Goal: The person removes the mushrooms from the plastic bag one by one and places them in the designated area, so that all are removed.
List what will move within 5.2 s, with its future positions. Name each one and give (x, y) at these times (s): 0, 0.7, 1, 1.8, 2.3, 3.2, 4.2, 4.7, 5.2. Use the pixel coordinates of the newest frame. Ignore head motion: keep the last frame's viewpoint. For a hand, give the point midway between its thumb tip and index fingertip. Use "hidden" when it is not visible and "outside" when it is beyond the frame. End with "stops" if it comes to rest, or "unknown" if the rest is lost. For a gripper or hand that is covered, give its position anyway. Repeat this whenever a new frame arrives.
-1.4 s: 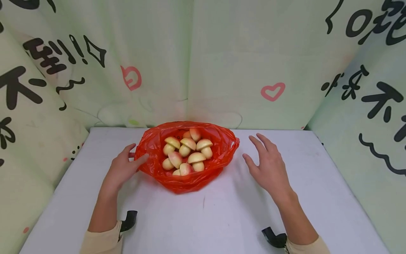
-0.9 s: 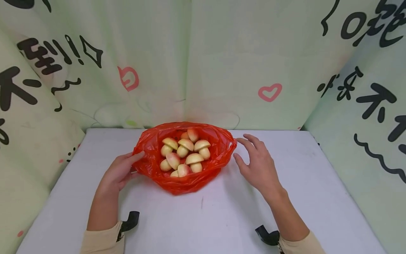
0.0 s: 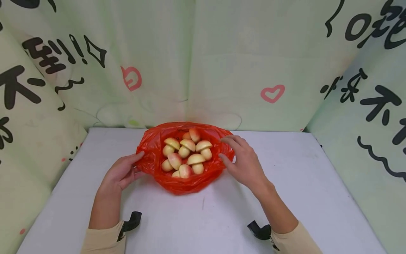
cream and pink toy mushroom: (197, 163) (197, 163) (197, 163) (197, 164) (196, 164) (197, 162) (206, 152) (218, 145) (239, 132)
right hand: (225, 149) (213, 152) (207, 153) (201, 164) (199, 164) (200, 162) (210, 154) (222, 146) (242, 133)

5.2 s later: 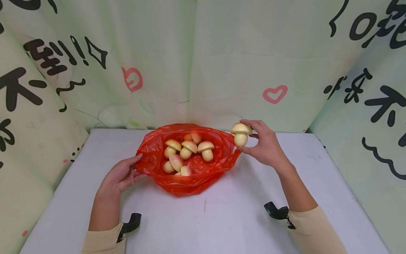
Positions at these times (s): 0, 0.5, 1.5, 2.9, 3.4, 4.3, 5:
cream and pink toy mushroom: (241, 133) (250, 135) (251, 145) (252, 148) stops
right hand: (244, 134) (253, 136) (254, 145) (255, 149) (254, 149) (257, 149) (256, 145)

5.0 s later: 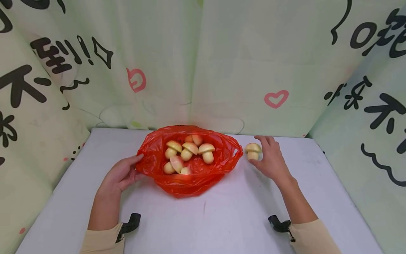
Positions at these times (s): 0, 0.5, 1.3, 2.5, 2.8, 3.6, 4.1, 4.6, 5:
pink-capped toy mushroom: (185, 171) (185, 171) (185, 171) (184, 176) (185, 177) (188, 174) (192, 168) (198, 164) (204, 163)
right hand: (257, 148) (245, 143) (216, 151) (191, 173) (191, 174) (193, 171) (198, 166) (204, 162) (210, 162)

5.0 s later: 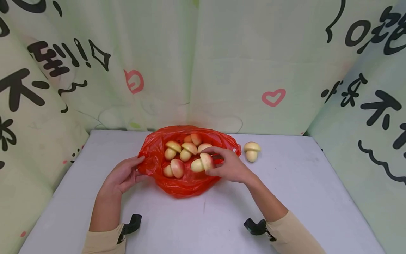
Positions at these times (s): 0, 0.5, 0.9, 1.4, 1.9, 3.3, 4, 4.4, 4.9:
pink-capped toy mushroom: (202, 163) (212, 162) (219, 163) (232, 165) (243, 166) (256, 167) stops
right hand: (209, 161) (219, 160) (226, 161) (237, 163) (249, 163) (261, 165) (262, 162) stops

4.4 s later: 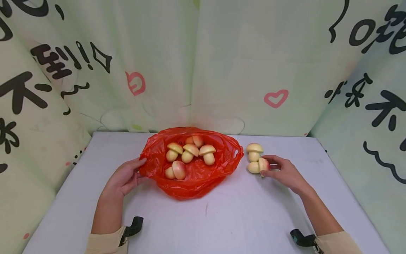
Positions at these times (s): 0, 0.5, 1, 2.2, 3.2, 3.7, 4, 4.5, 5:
right hand: (265, 163) (265, 163) (265, 162) (257, 150) (224, 149) (216, 150) (214, 151) stops

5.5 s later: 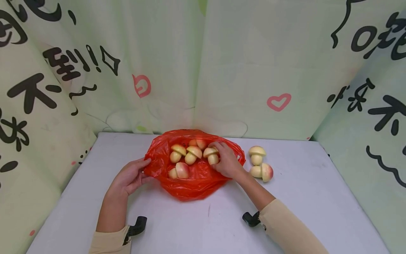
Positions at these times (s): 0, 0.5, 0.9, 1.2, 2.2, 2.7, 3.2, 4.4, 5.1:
cream and pink toy mushroom: (211, 155) (210, 155) (210, 156) (211, 156) (215, 159) (219, 161) (226, 162) (246, 172) (254, 179)
right hand: (215, 155) (214, 155) (214, 156) (214, 156) (219, 158) (224, 160) (231, 162) (252, 171) (257, 179)

